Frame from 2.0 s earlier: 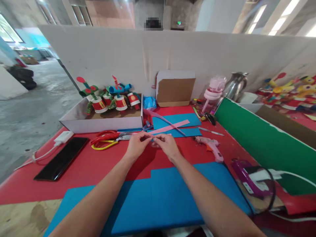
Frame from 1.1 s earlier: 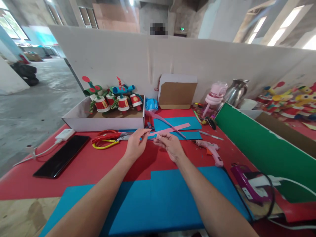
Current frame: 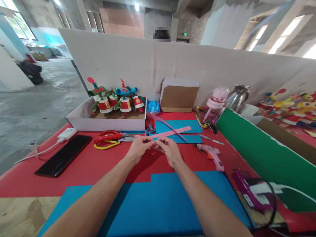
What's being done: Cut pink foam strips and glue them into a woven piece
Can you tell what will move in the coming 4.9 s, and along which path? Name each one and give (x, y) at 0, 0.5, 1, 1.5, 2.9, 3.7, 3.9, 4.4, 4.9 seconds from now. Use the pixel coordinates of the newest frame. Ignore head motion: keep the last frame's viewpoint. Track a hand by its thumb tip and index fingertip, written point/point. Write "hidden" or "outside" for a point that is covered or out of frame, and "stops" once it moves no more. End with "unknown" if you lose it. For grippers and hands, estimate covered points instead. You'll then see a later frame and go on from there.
pink and blue woven foam piece: (155, 140) (155, 141) (158, 146) stops
pink hot glue gun: (212, 153) (212, 153) (212, 153) (213, 153) (180, 150) stops
left hand: (158, 142)/(155, 143) (158, 141)/(156, 144) (161, 146)/(156, 147) stops
right hand: (155, 140)/(157, 141) (156, 141)/(157, 141) (183, 175)/(181, 174) (217, 163)/(215, 154) (177, 158)/(175, 152) (177, 158)/(175, 149) stops

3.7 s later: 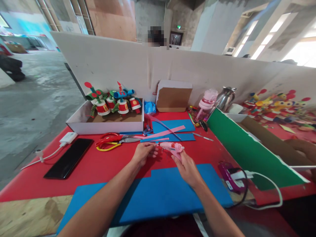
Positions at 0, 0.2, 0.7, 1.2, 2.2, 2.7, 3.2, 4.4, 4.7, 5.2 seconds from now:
pink hot glue gun: (175, 148) (175, 148) (174, 148) (174, 148) (178, 146) (198, 145) (199, 148) stops
left hand: (159, 144)/(157, 146) (159, 144)/(157, 146) (160, 144)/(157, 146) (159, 144)/(157, 146) (158, 144)/(157, 145) (159, 143)/(157, 145) (156, 140)/(154, 142) (157, 141)/(153, 139) (157, 142)/(154, 142) (158, 142)/(155, 142)
right hand: (173, 155)/(171, 147) (173, 155)/(171, 148) (172, 155)/(171, 147) (172, 155)/(171, 147) (177, 151)/(175, 154) (196, 150)/(200, 154) (153, 140)/(153, 139) (154, 141)/(154, 141) stops

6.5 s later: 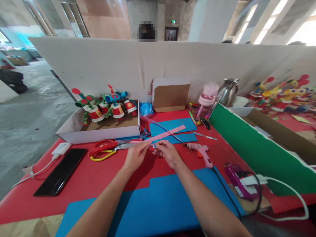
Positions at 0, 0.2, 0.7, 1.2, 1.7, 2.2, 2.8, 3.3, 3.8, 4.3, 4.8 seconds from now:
pink and blue woven foam piece: (154, 146) (153, 145) (151, 145) (155, 146) (158, 143) (159, 142) (158, 143) (159, 144) (162, 141) (168, 136) (168, 137)
scissors with red and yellow handles: (113, 148) (113, 148) (113, 148) (113, 148) (113, 148) (114, 149) (115, 149) (111, 153) (133, 150) (154, 148) (155, 149)
left hand: (148, 145)/(153, 143) (150, 143)/(152, 145) (153, 145)/(151, 148) (141, 142)/(144, 144) (104, 146)/(108, 144) (105, 145)/(107, 147) (101, 155)/(106, 152) (100, 157)/(106, 152) unknown
right hand: (155, 144)/(156, 145) (154, 144)/(157, 144) (152, 146)/(153, 143) (153, 144)/(154, 146) (156, 144)/(157, 142) (159, 142)/(159, 139) (158, 144)/(158, 143) (158, 143)/(158, 142) (162, 139)/(163, 137) (167, 136)/(168, 135) (165, 138)/(166, 137)

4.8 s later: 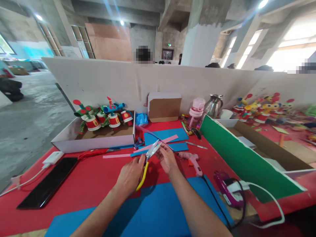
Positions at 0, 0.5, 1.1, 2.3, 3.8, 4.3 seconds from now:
pink and blue woven foam piece: (159, 145) (159, 144) (159, 144) (158, 145) (162, 148) (152, 155)
scissors with red and yellow handles: (147, 157) (147, 156) (147, 156) (147, 156) (106, 174) (106, 174)
left hand: (139, 166)/(144, 156) (139, 166)/(144, 158) (139, 167)/(144, 159) (138, 168)/(144, 159) (150, 176)/(158, 183) (143, 153)/(146, 152)
right hand: (157, 146)/(158, 145) (156, 147)/(157, 146) (156, 147)/(157, 146) (156, 146)/(156, 146) (174, 140)/(164, 138) (163, 143)/(153, 144)

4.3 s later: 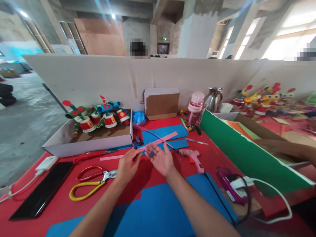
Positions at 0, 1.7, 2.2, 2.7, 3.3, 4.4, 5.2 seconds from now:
pink and blue woven foam piece: (152, 154) (163, 146) (150, 150) (145, 151) (145, 151) (145, 153) (146, 155)
left hand: (141, 154)/(145, 152) (154, 157)/(158, 161) unknown
right hand: (163, 141)/(152, 143) (163, 139)/(166, 139) (150, 149)/(152, 146) (145, 153)/(146, 149) (147, 152)/(148, 149) (144, 156)/(144, 152) (147, 152)/(146, 154)

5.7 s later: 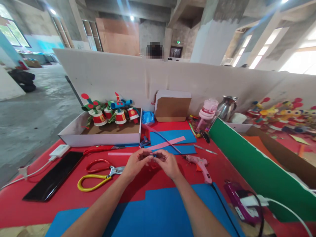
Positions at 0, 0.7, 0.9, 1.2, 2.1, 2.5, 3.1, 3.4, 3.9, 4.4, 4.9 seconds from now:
pink and blue woven foam piece: (154, 155) (151, 153) (150, 154) (145, 153) (149, 155) stops
pink hot glue gun: (200, 163) (200, 163) (200, 163) (200, 163) (195, 161) (179, 167) (173, 168) stops
left hand: (153, 155)/(151, 153) (152, 154)/(150, 151) (151, 154)/(149, 153) (150, 154)/(148, 152) (154, 158)/(151, 158) stops
right hand: (151, 157)/(152, 154) (151, 157)/(151, 154) (149, 158)/(150, 155) (165, 158)/(166, 156) (191, 174)/(190, 170) (175, 176)/(174, 170) (170, 176)/(170, 166) stops

